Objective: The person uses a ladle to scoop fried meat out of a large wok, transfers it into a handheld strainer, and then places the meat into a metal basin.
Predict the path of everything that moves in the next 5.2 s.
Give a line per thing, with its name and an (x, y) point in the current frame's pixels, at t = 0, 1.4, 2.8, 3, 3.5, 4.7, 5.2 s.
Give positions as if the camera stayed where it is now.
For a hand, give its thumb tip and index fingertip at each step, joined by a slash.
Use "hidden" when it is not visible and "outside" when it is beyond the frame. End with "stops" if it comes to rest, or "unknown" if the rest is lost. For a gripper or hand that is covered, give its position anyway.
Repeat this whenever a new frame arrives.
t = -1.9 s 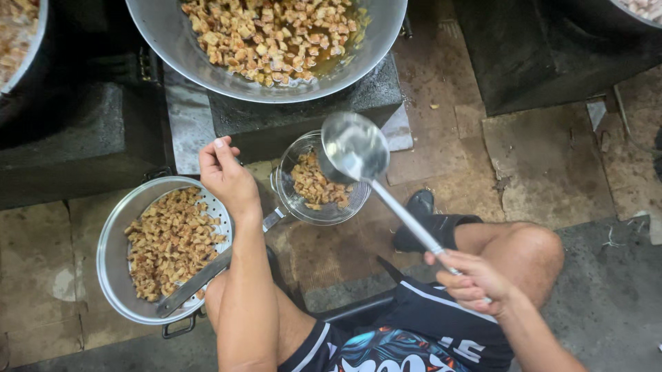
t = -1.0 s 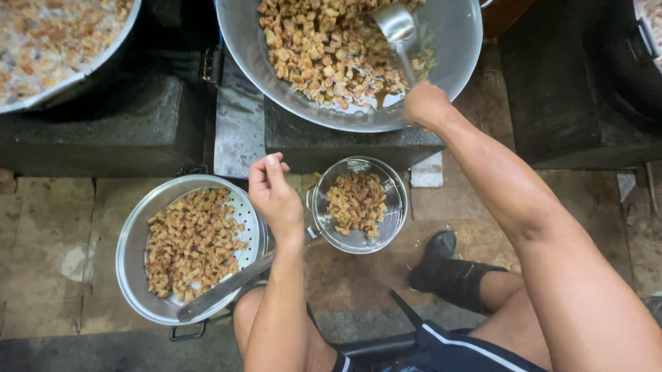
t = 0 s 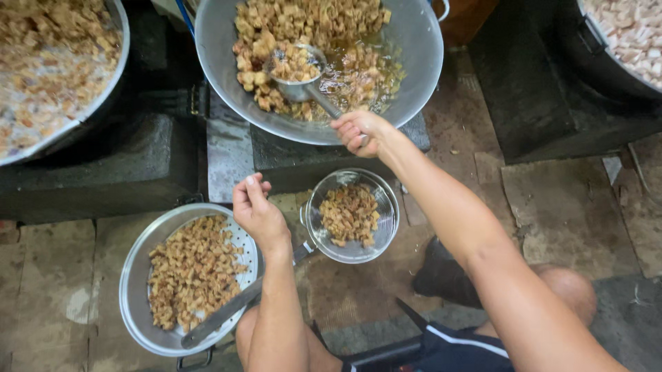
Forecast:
long-handled steel ladle: (309, 90) (400, 227) (372, 217) (374, 212) (407, 229) (302, 83) (401, 43)
right hand: (334, 121)/(346, 120) (435, 304)/(435, 295) (432, 296)/(434, 283) (438, 292)/(436, 269) (461, 308)/(446, 294) (375, 119)/(359, 92) (414, 94)/(427, 69)

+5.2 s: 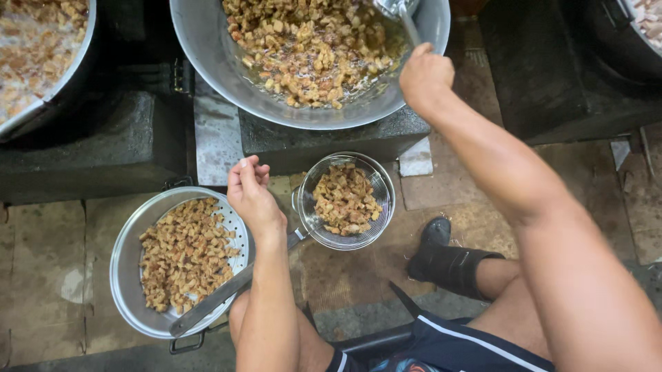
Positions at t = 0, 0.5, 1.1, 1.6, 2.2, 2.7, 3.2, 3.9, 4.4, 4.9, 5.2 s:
long-handled steel ladle: (402, 12) (333, 58) (289, 71) (334, 85) (397, 196) (397, 211) (389, 186) (375, 206) (369, 208) (376, 198) (395, 212)
left hand: (242, 162)/(252, 160) (222, 171)/(234, 168) (226, 168)/(237, 165) (233, 164)/(246, 163) (233, 164)/(245, 165) (227, 167)/(239, 167) (231, 163)/(244, 164) (222, 167)/(235, 166) (222, 166)/(235, 167) (225, 166)/(237, 167) (229, 166)/(242, 169)
right hand: (415, 70)/(429, 42) (357, 112)/(365, 113) (327, 110)/(338, 110) (383, 158)/(377, 152) (465, 298)/(452, 280) (431, 284)/(429, 272) (430, 265)/(432, 245) (430, 295)/(429, 266) (433, 289)/(431, 259) (444, 284)/(441, 251) (445, 295)/(438, 271)

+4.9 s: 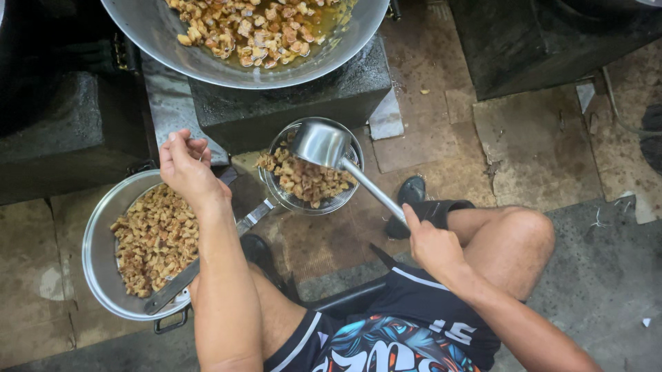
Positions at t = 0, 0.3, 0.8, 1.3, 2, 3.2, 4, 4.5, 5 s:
long-handled steel ladle: (341, 161) (361, 173) (337, 36) outside (232, 27) (352, 119) (353, 155) (348, 149) (346, 161)
left hand: (171, 137)/(185, 137) (176, 136)/(191, 139) (181, 139)/(195, 139) (182, 146)/(195, 143) (171, 149)/(183, 145) (168, 144)/(183, 142) (200, 132)/(212, 133) (194, 133)/(208, 133) (187, 133)/(201, 132)
right hand: (414, 237)/(409, 206) (414, 246)/(407, 226) (407, 112)/(404, 115) (328, 50)/(335, 49) (265, 67)/(268, 68) (436, 212)/(419, 198) (406, 223)/(405, 205) (393, 228)/(394, 198) (396, 236)/(398, 207)

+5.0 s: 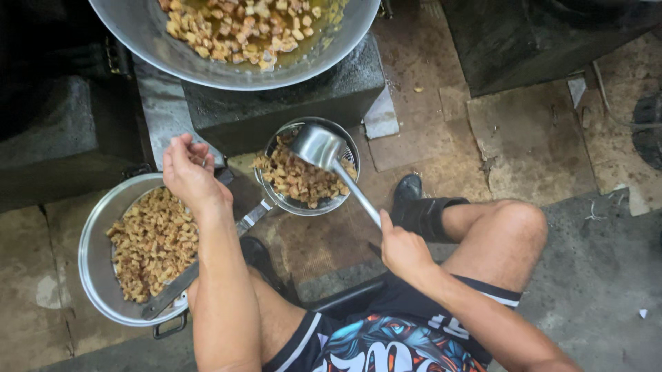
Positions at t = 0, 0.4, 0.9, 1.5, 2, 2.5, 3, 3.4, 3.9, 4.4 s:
long-handled steel ladle: (334, 163) (336, 155) (349, 147) (359, 140) (360, 161) outside (284, 4) (236, 36) (254, 41) (321, 93)
left hand: (171, 140)/(185, 138) (170, 139)/(185, 139) (166, 142)/(180, 141) (170, 141)/(184, 140) (170, 143)/(188, 140) (174, 147)/(193, 143) (164, 148)/(181, 144) (160, 151)/(176, 145) (165, 144)/(182, 141) (173, 140)/(190, 139)
right hand: (386, 237)/(387, 207) (388, 230)/(388, 202) (397, 228)/(400, 200) (399, 224)/(402, 197) (429, 236)/(408, 228) (366, 44)/(374, 32) (319, 60)/(322, 44) (281, 77)/(284, 79) (315, 95)/(309, 94) (406, 184)/(388, 168)

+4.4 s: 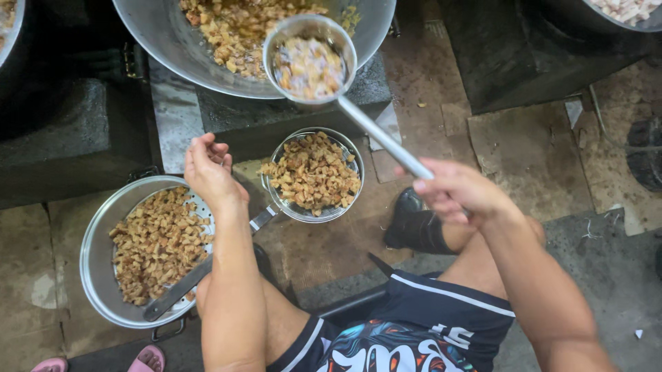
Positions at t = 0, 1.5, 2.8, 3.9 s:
long-handled steel ladle: (338, 99) (352, 161) (352, 157) (364, 167)
right hand: (417, 189)/(399, 173) (409, 241)/(406, 213) (408, 235)/(406, 205) (409, 241)/(404, 218)

